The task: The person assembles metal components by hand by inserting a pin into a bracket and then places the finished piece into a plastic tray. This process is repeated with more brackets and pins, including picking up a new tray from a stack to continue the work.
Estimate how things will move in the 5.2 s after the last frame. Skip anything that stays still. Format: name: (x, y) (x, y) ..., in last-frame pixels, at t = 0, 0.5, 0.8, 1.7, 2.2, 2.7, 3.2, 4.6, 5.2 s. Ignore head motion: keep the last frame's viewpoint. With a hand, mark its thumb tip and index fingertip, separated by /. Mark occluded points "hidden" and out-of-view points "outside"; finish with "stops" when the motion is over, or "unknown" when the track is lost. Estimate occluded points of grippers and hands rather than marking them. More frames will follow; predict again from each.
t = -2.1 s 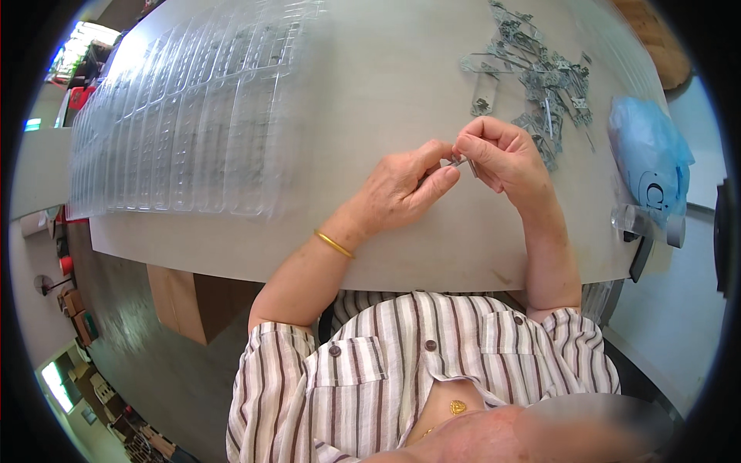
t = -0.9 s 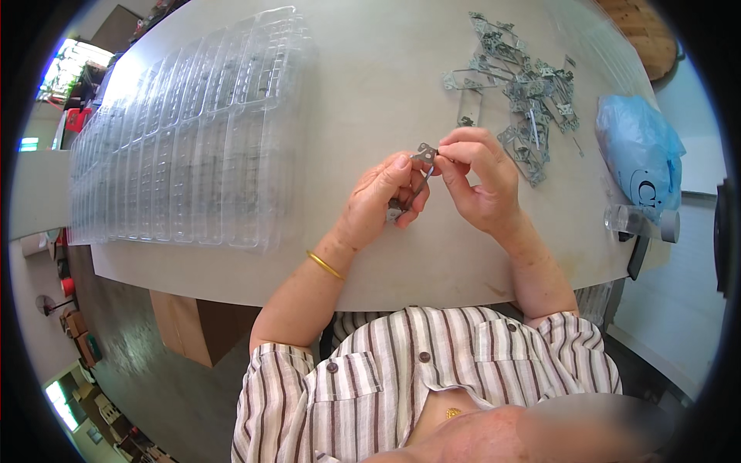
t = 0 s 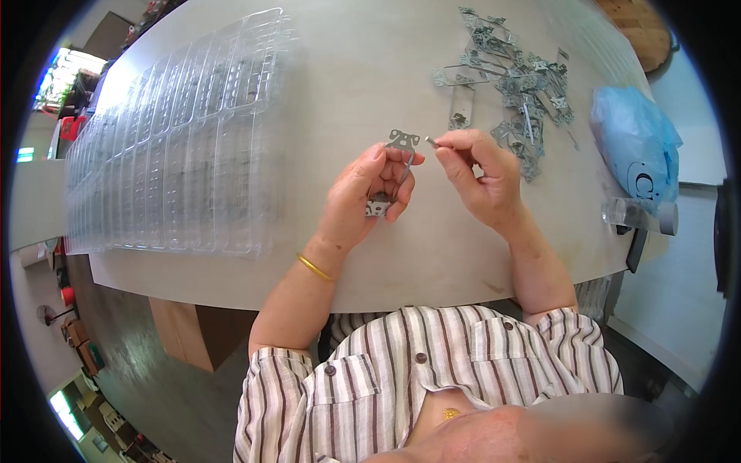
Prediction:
metal bracket: (393, 174) (409, 165) (397, 161) (395, 147) (394, 171) (401, 153) (407, 166) (407, 159) (435, 195)
thin metal pin: (432, 142) (418, 150) (431, 146) (431, 138) (420, 144) (423, 151) (421, 149) (423, 150) (447, 172)
left hand: (373, 144)/(418, 160) (413, 172)/(420, 159) (394, 151)/(405, 149) (390, 165)/(398, 125) (381, 147)/(418, 161) (399, 153)/(418, 165) (417, 173)/(418, 175) (403, 160)/(420, 174) (430, 197)/(433, 211)
right hand: (443, 151)/(443, 144) (432, 164)/(437, 161) (438, 159)/(439, 158) (442, 141)/(434, 148) (439, 155)/(433, 153) (439, 160)/(435, 161) (433, 161)/(426, 156) (436, 152)/(432, 157) (438, 145)/(438, 162)

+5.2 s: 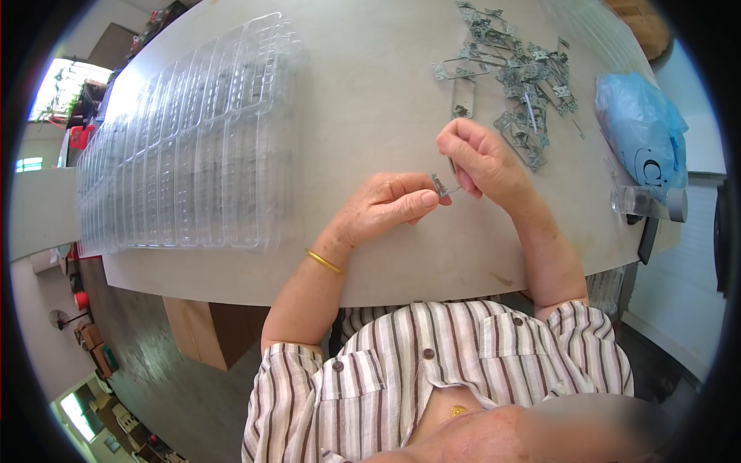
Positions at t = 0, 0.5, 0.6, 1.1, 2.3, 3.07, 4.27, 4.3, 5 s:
metal bracket: (440, 188) (405, 170) (406, 170) (406, 146) (403, 128) (386, 127) hidden hidden (133, 205)
thin metal pin: (452, 164) (433, 143) (430, 146) (433, 149) (424, 150) hidden (439, 179) stops
left hand: (435, 189)/(439, 204) (392, 143)/(426, 167) (393, 145)/(426, 167) (412, 158)/(426, 155) (400, 158)/(402, 141) (391, 151)/(388, 146) (123, 206)/(126, 206) (124, 205)/(126, 204) (129, 203)/(130, 201)
right hand: (441, 138)/(443, 155) (443, 149)/(449, 140) (438, 153)/(448, 145) (440, 159)/(451, 158) (424, 155)/(438, 161) (411, 183)/(423, 184) (432, 159)/(441, 164) stops

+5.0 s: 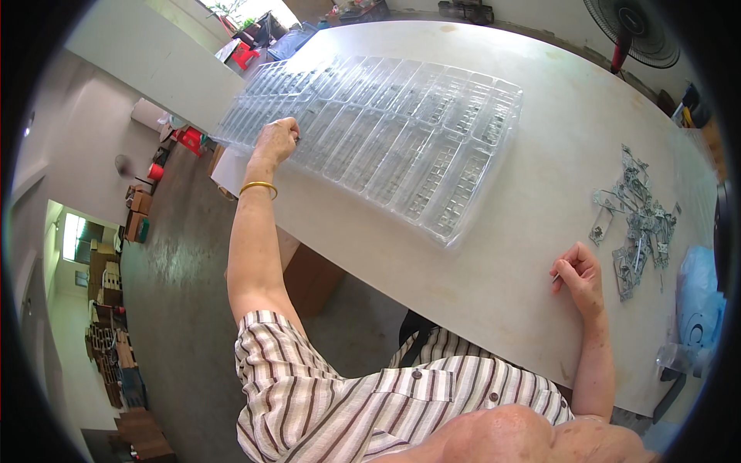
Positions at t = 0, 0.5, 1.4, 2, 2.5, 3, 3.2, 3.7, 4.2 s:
thin metal pin: (556, 278) (554, 281) (528, 298) (510, 309) (512, 305) (525, 304) (549, 282) (608, 211) (600, 206)
metal bracket: hidden hidden hidden hidden hidden (599, 205) (575, 215) (571, 225) (573, 231)
left hand: (293, 132)/(294, 132) (299, 136)/(299, 135) (606, 208)/(610, 196) (609, 167)/(618, 161) (608, 175)/(620, 180) (593, 221)/(595, 213) (572, 204)/(582, 224) (566, 201)/(581, 236) (568, 207)/(583, 242)
right hand: (560, 261)/(564, 266) (559, 265)/(562, 269) (526, 281)/(534, 282) (506, 312)/(511, 304) (507, 310)/(512, 303) (516, 311)/(523, 306) (523, 309)/(526, 302) (613, 222)/(620, 222) (604, 215)/(611, 216)

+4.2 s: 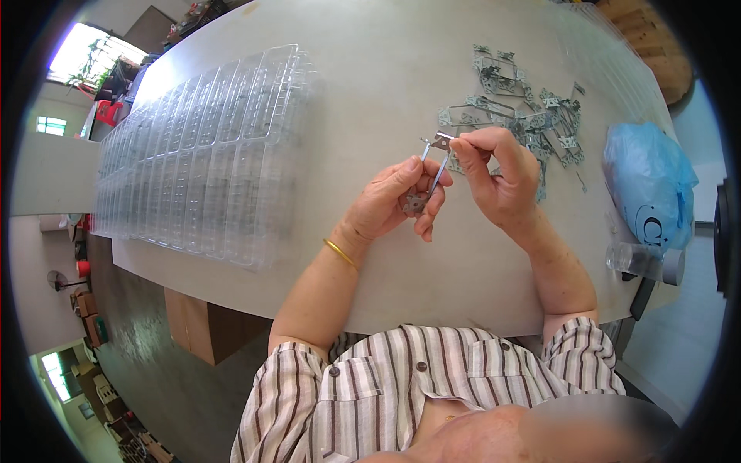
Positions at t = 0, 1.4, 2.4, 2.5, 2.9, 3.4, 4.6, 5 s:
thin metal pin: (445, 137) hidden (450, 143) (450, 145) (474, 178) (456, 147) (451, 152) (442, 154)
metal bracket: (427, 174) (419, 164) (424, 173) (426, 175) (444, 178) (424, 175) (423, 173) (423, 185)
left hand: (408, 150)/(447, 180) (410, 153)/(439, 175) (417, 160)/(439, 175) (422, 163)/(442, 178) (435, 178)/(447, 191) (416, 158)/(440, 181) stops
right hand: (456, 144)/(466, 143) (473, 135)/(472, 144) (463, 144)/(450, 146) (464, 142)/(449, 148) (459, 150)/(462, 170) (472, 141)/(476, 144) (456, 158)/(465, 157) (453, 152)/(456, 153)

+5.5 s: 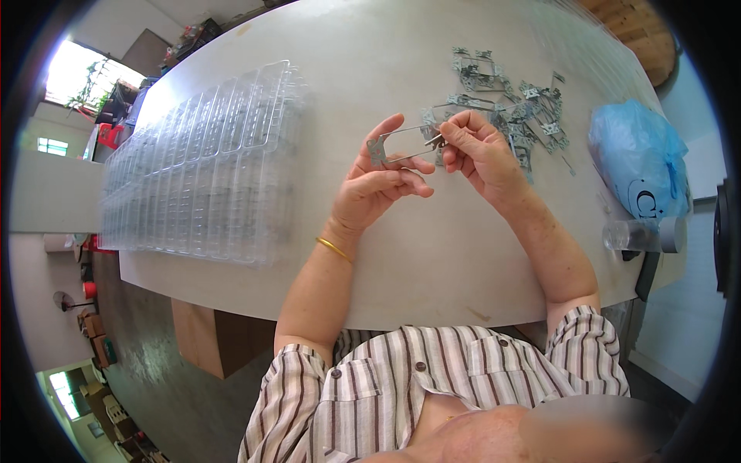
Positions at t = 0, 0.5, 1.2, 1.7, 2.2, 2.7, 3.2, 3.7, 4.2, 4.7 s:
thin metal pin: (433, 140) (431, 139) (419, 149) (416, 153) (422, 159) (435, 155) (429, 145) (420, 146) (424, 152) (447, 179)
metal bracket: (408, 144) (391, 153) (416, 183) (417, 187) (410, 183) (403, 179) (406, 182) (409, 179) (409, 182) (422, 199)
left hand: (383, 153)/(398, 117) (376, 149)/(397, 125) (403, 169)/(435, 167) (414, 175)/(435, 176) (428, 186)/(436, 181) (393, 158)/(429, 172) (390, 156)/(427, 168) (398, 168)/(427, 164) (408, 171)/(426, 173) (426, 196)/(437, 194)
right hand: (447, 124)/(448, 132) (446, 127)/(448, 131) (436, 152)/(445, 153) (433, 156)/(439, 155) (431, 167)/(432, 168) (444, 138)/(449, 134) (440, 146)/(449, 138) (434, 152)/(438, 144) (433, 153)/(424, 163) (436, 149)/(437, 161)

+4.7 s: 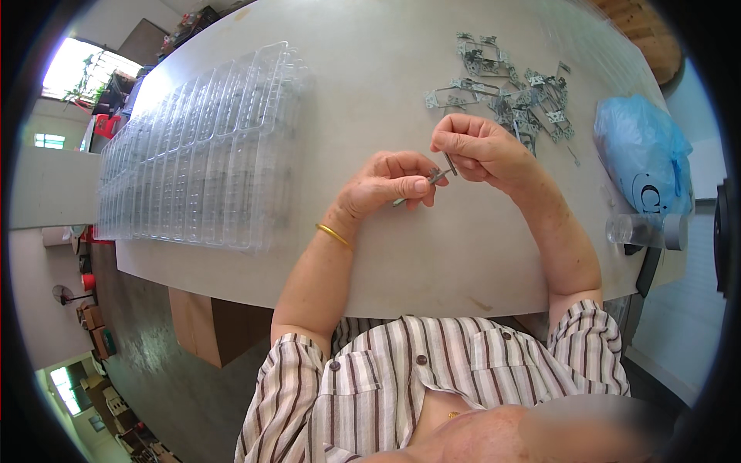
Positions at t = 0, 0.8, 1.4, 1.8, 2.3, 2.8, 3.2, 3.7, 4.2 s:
thin metal pin: (450, 163) (445, 130) (427, 141) (434, 150) hidden hidden hidden (407, 192) (409, 177)
metal bracket: (424, 184) (416, 175) (414, 175) (402, 162) (421, 144) (447, 111) (403, 160) (158, 182) (142, 141)
left hand: (428, 180)/(439, 179) (412, 164)/(436, 177) (410, 151)/(436, 163) (402, 142)/(423, 149) (406, 129)/(423, 137) (413, 132)/(423, 135) (381, 181)/(386, 180) (148, 182)/(153, 177) (140, 155)/(146, 150)
right hand: (439, 132)/(440, 145) (453, 104)/(452, 118) (432, 154)/(440, 149) (442, 129)/(445, 124) (452, 120)/(448, 120) (471, 93)/(467, 92) (446, 119)/(440, 113) (416, 179)/(410, 174) (433, 174)/(419, 172)

